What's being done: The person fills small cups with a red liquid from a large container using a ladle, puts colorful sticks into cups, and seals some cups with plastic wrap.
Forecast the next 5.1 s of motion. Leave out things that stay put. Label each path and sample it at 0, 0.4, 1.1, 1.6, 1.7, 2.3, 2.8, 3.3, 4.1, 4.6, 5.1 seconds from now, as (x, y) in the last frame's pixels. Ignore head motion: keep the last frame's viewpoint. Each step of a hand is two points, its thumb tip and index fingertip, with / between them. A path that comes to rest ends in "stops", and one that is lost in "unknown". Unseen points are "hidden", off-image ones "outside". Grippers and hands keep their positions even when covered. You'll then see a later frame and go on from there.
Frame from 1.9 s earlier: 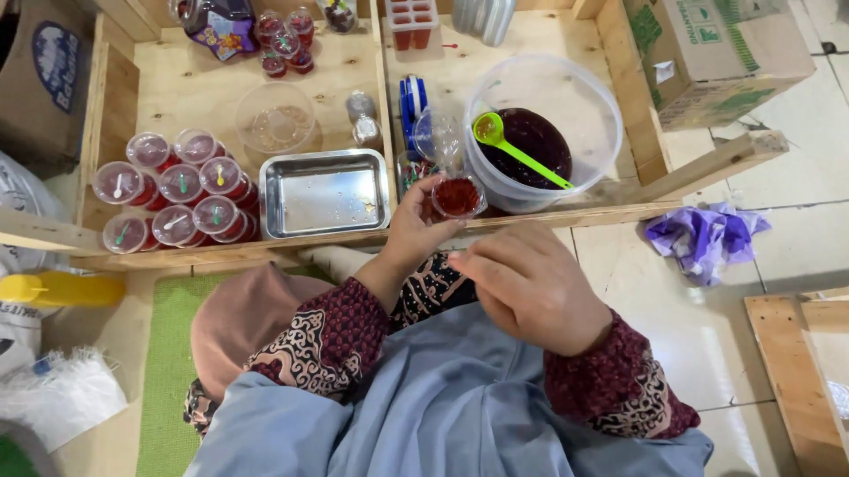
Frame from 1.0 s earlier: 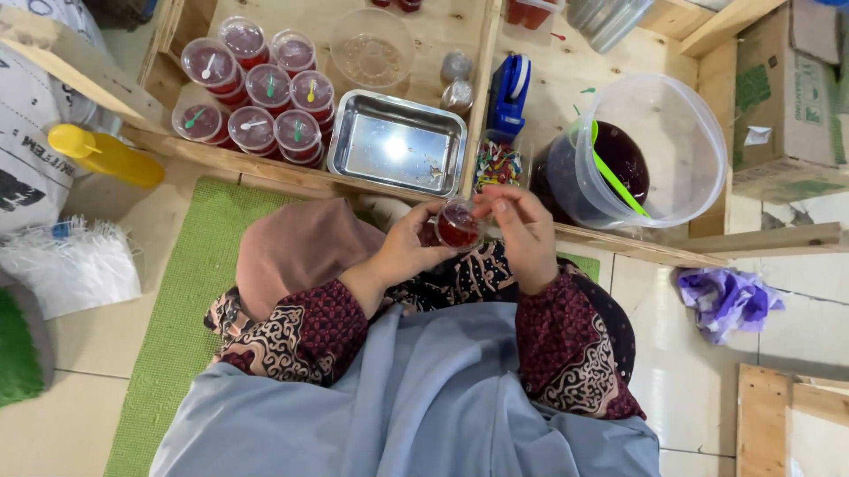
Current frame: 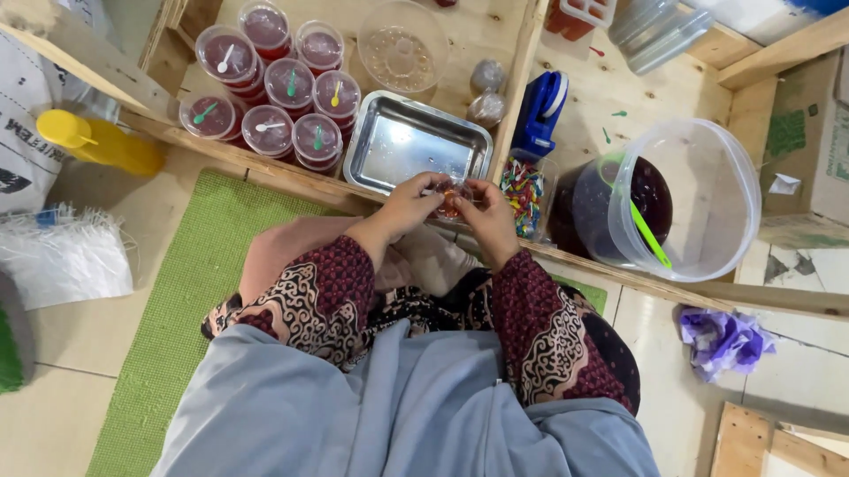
small clear lidded cup of red liquid: (450, 204) (438, 187) (431, 184) (433, 186) (432, 185) (428, 188) (433, 183) stops
left hand: (446, 198)/(452, 181) (430, 173)/(436, 161) (420, 172)/(420, 164) (427, 174)/(420, 168) (427, 174)/(419, 169) (427, 176)/(419, 171) (426, 169)/(417, 166) (437, 187)/(430, 173) (449, 232)/(453, 218) (445, 225)/(449, 212) (445, 222)/(448, 211)
right hand: (452, 200)/(463, 182) (441, 177)/(447, 169) (431, 177)/(442, 168) (433, 175)/(443, 174) (435, 174)/(443, 175) (433, 176)/(442, 176) (451, 175)/(459, 167) (540, 231)/(545, 223) (537, 220)/(533, 212) (525, 203)/(523, 200) (511, 202)/(513, 195)

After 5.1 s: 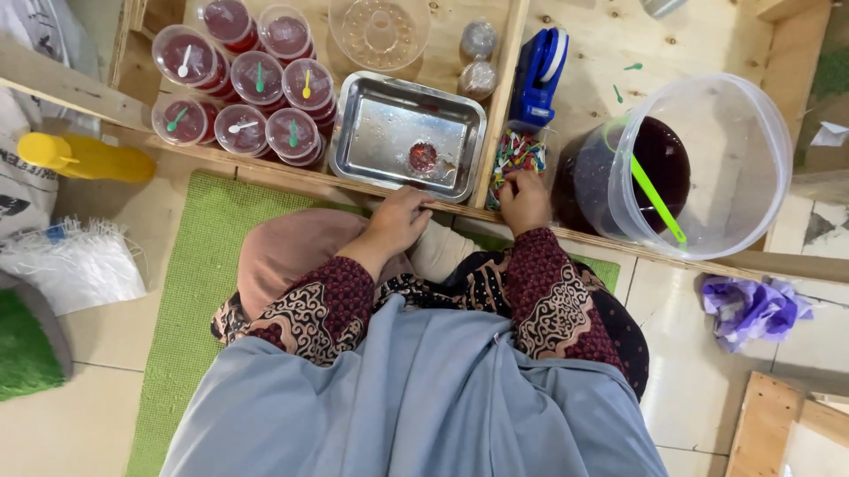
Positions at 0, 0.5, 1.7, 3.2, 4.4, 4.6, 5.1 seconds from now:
tiny yellow plastic spoon: hidden (461, 170) (504, 221) (430, 163) stops
left hand: (429, 214)/(432, 201) (394, 165)/(396, 156) (494, 216)/(496, 213) (409, 182)/(411, 180) (416, 180)/(424, 164) stops
right hand: (505, 184)/(507, 177) (464, 175)/(463, 166) (512, 231)/(522, 217) (437, 174)/(435, 167) (551, 143)/(553, 138) (549, 129)/(552, 126) (554, 125)/(556, 129)

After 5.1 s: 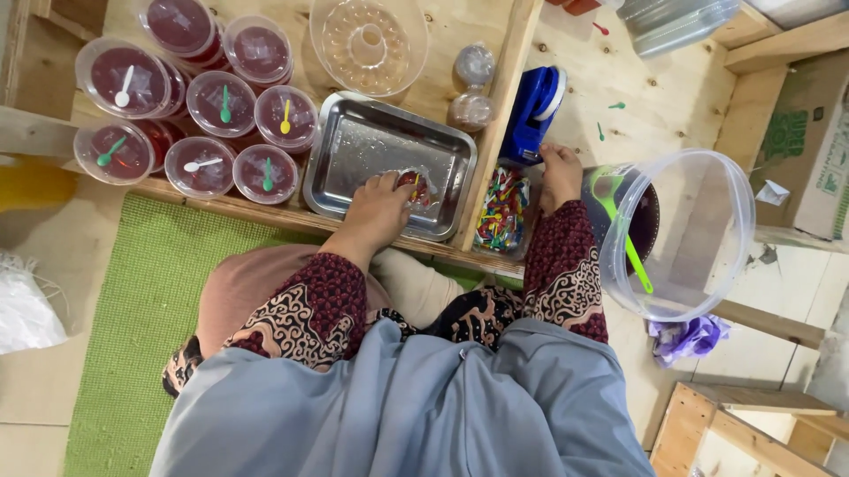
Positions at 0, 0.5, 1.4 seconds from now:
right hand: (546, 146)/(546, 148) (535, 165)/(530, 168) (530, 183)/(532, 188)

